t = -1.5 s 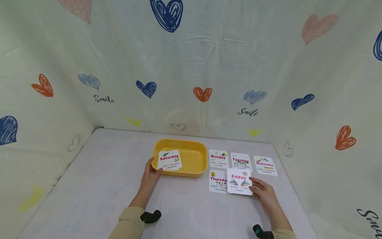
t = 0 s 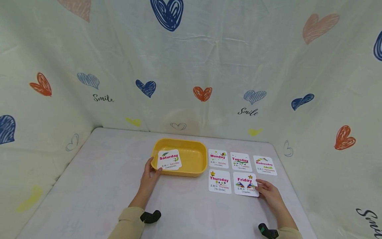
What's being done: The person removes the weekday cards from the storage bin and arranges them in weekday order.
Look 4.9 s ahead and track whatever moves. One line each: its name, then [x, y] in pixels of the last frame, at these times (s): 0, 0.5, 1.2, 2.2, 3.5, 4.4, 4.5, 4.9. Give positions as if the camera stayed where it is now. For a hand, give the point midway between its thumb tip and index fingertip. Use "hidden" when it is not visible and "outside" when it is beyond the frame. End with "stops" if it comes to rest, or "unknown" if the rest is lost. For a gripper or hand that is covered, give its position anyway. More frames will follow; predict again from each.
right hand: [257, 186] [260, 186] [247, 177] [209, 171] [178, 159] [174, 158] stops

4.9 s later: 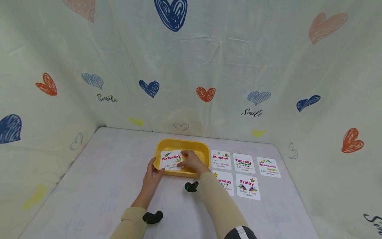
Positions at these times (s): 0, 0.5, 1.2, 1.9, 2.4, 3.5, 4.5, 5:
Saturday card: [171, 159] [172, 160] [172, 158] [172, 160] [172, 160] [174, 159] [177, 156] [189, 151]
right hand: [176, 159] [177, 159] [179, 159] [179, 161] [178, 162] [181, 159] [183, 157] [197, 155]

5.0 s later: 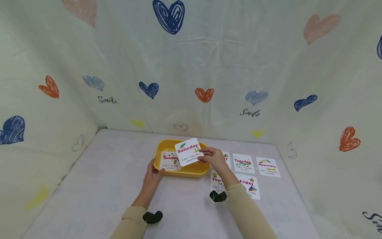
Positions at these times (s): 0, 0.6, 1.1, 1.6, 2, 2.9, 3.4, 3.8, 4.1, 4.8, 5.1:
Saturday card: [189, 151] [212, 157] [232, 166] [246, 171] [258, 176] [274, 185] [276, 188] stops
right hand: [197, 155] [221, 164] [241, 175] [257, 181] [267, 185] [283, 194] [287, 198] [285, 199] stops

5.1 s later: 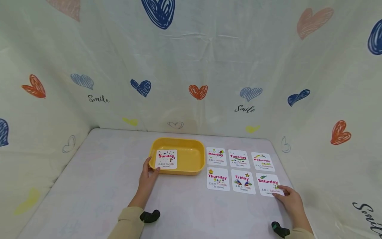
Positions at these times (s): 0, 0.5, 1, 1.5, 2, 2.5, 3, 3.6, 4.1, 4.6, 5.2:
right hand: [277, 193] [273, 191] [253, 184] [229, 173] [205, 165] [185, 161] [175, 158] [169, 159] stops

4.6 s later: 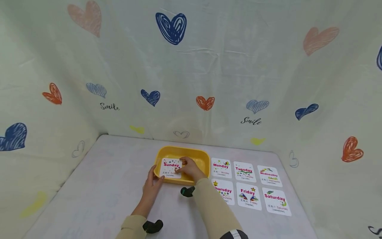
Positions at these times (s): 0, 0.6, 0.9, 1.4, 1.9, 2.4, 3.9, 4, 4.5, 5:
Sunday card: [171, 168] [171, 168] [172, 168] [171, 168] [172, 169] [171, 169] [185, 163] [185, 162] [190, 163] [197, 170]
right hand: [174, 167] [176, 168] [177, 167] [177, 167] [178, 167] [178, 166] [192, 159] [192, 160] [197, 161] [205, 170]

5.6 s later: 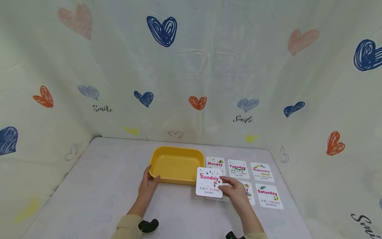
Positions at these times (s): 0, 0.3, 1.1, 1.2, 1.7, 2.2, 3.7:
Sunday card: [209, 182] [215, 191] [218, 207] [218, 209] [219, 214] [218, 218] [218, 218]
right hand: [218, 184] [224, 192] [228, 209] [228, 210] [227, 216] [228, 221] [237, 196]

